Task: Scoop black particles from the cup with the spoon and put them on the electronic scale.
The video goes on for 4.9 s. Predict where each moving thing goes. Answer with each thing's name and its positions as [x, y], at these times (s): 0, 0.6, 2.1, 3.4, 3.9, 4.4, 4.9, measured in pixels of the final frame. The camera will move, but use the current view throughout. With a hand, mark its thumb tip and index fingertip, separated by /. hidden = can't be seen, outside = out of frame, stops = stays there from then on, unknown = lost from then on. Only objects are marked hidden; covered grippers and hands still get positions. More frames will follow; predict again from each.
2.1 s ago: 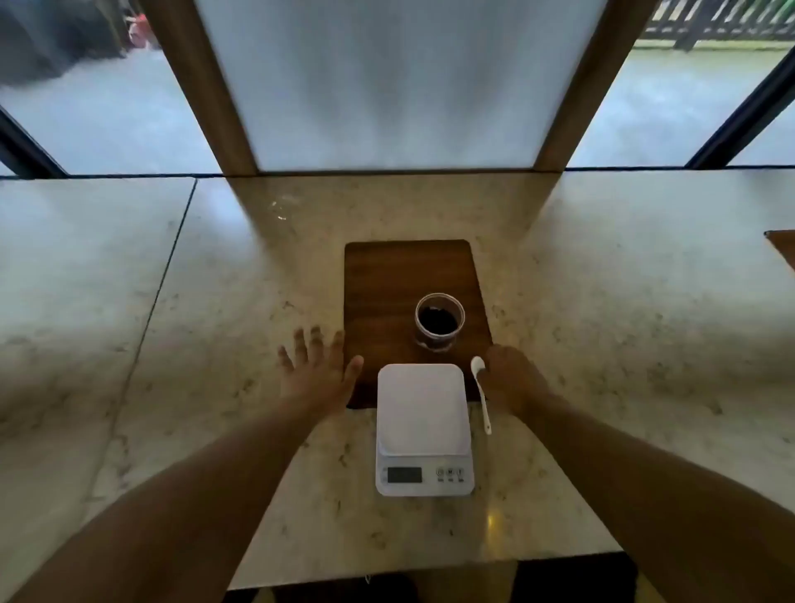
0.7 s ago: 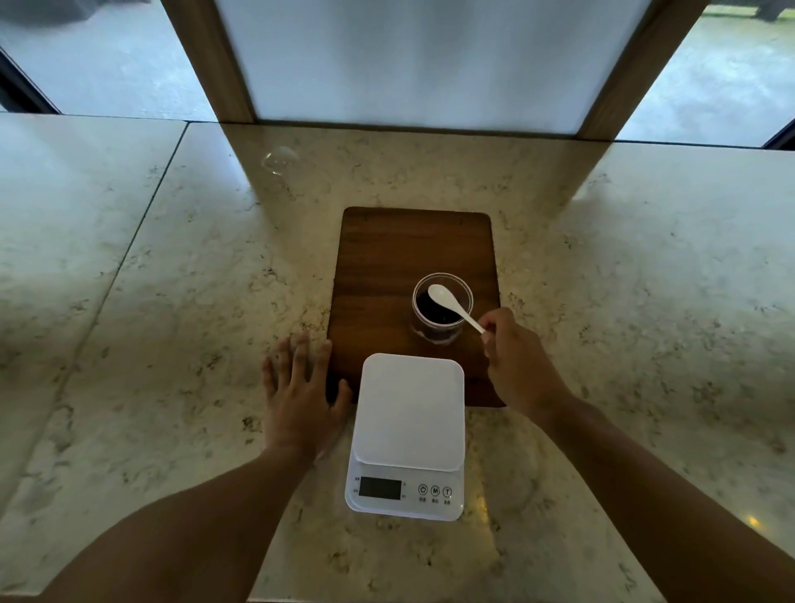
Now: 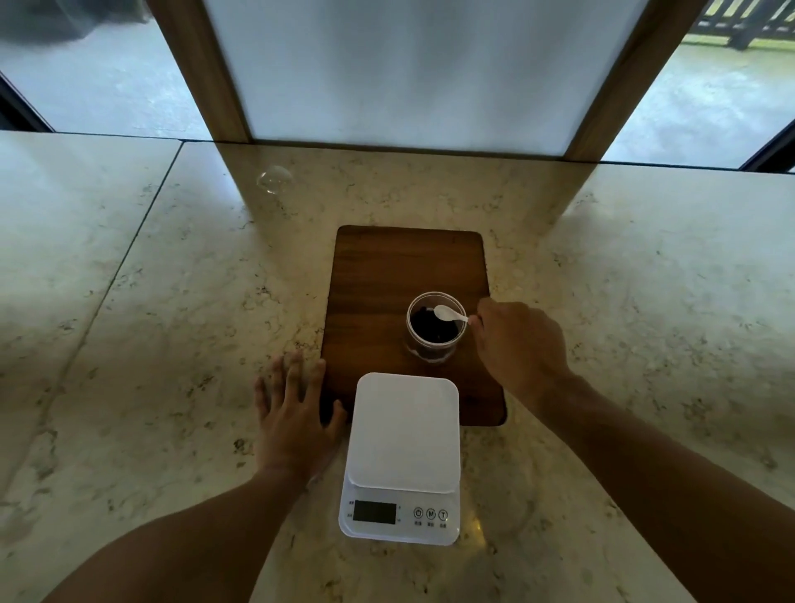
white plastic spoon: [453, 316] [445, 323] [450, 321] [434, 413] [440, 423] [440, 399] [453, 314]
spoonful of dark coffee beans: hidden hidden [429, 320] [409, 407] [414, 419] [405, 440] [405, 440]
right hand: [476, 315]/[488, 323] [464, 307]/[473, 318] [483, 307]/[484, 333] [470, 400]/[475, 426] [477, 414]/[484, 438] [483, 398]/[485, 413] [481, 312]/[488, 326]

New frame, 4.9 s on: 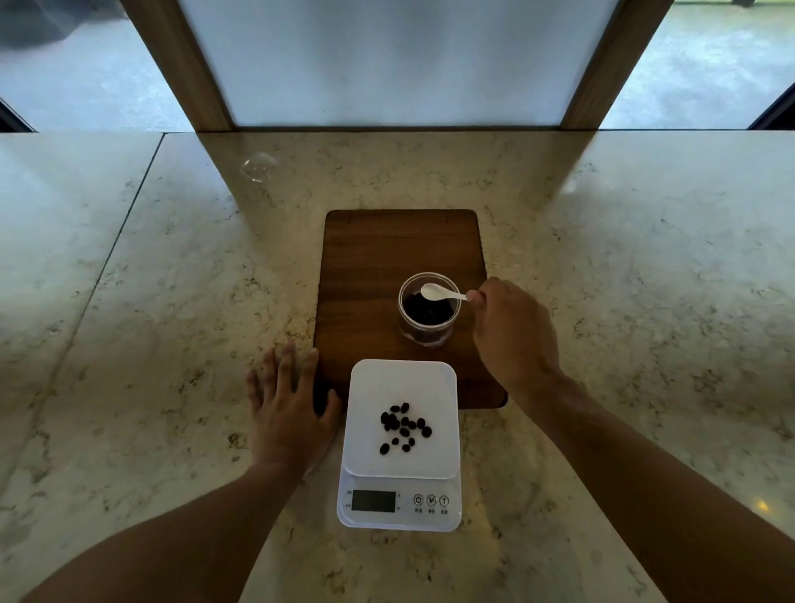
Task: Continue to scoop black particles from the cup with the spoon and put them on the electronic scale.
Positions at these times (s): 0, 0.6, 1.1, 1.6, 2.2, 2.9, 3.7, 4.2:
right hand: [475, 289]/[483, 304] [466, 280]/[475, 285] [455, 292]/[462, 294] [465, 287]/[468, 301] [466, 271]/[477, 278] [460, 278]/[470, 296] [456, 279]/[465, 285] [461, 284]/[469, 302]

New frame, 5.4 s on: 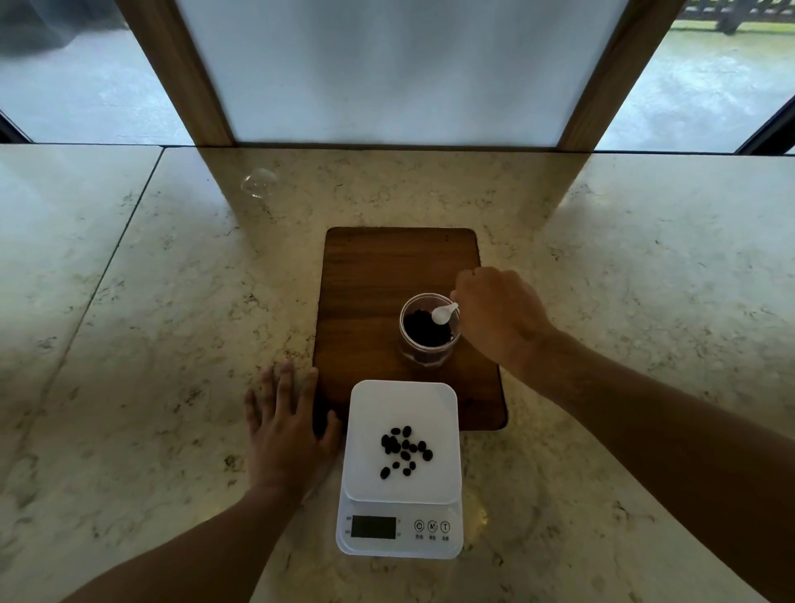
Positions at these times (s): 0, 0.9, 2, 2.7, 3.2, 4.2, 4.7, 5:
white plastic spoon: [447, 311] [443, 321] [441, 323] [447, 342] [437, 403] [432, 413] [426, 414] [425, 417]
spoonful of dark coffee beans: hidden hidden [419, 321] [423, 341] [414, 399] [409, 416] [400, 431] [400, 431]
right hand: [452, 301]/[467, 300] [461, 296]/[468, 318] [476, 308]/[475, 333] [487, 325]/[490, 358] [473, 383]/[478, 415] [472, 399]/[477, 425] [472, 404]/[479, 430] [473, 417]/[473, 429]

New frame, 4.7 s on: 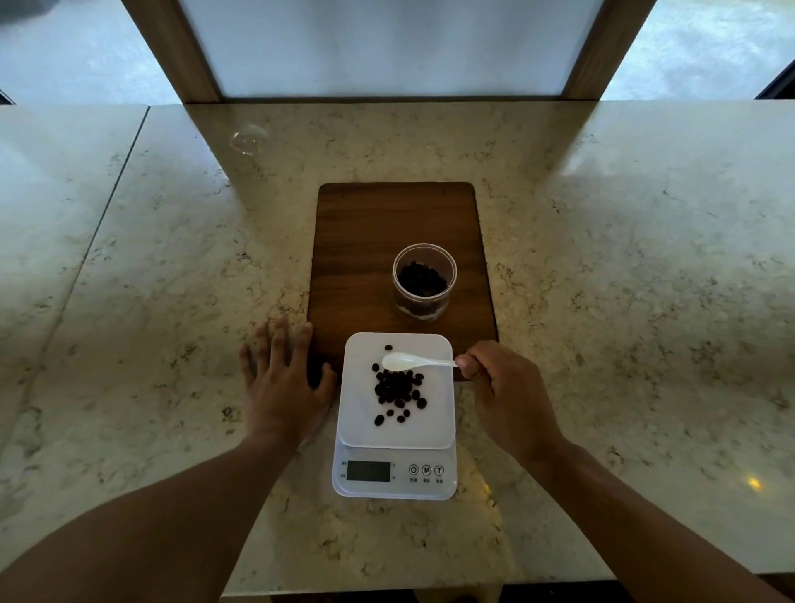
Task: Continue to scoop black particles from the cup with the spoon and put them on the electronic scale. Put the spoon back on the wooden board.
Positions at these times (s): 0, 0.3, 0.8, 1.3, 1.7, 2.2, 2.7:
white plastic spoon: [419, 362] [417, 364] [437, 343] [493, 301] [490, 348] [471, 365] [473, 370]
right hand: [465, 351]/[472, 375] [465, 362]/[466, 375] [479, 360]/[472, 371] [521, 336]/[504, 346] [510, 383]/[499, 387] [476, 401]/[479, 407] [473, 399]/[485, 406]

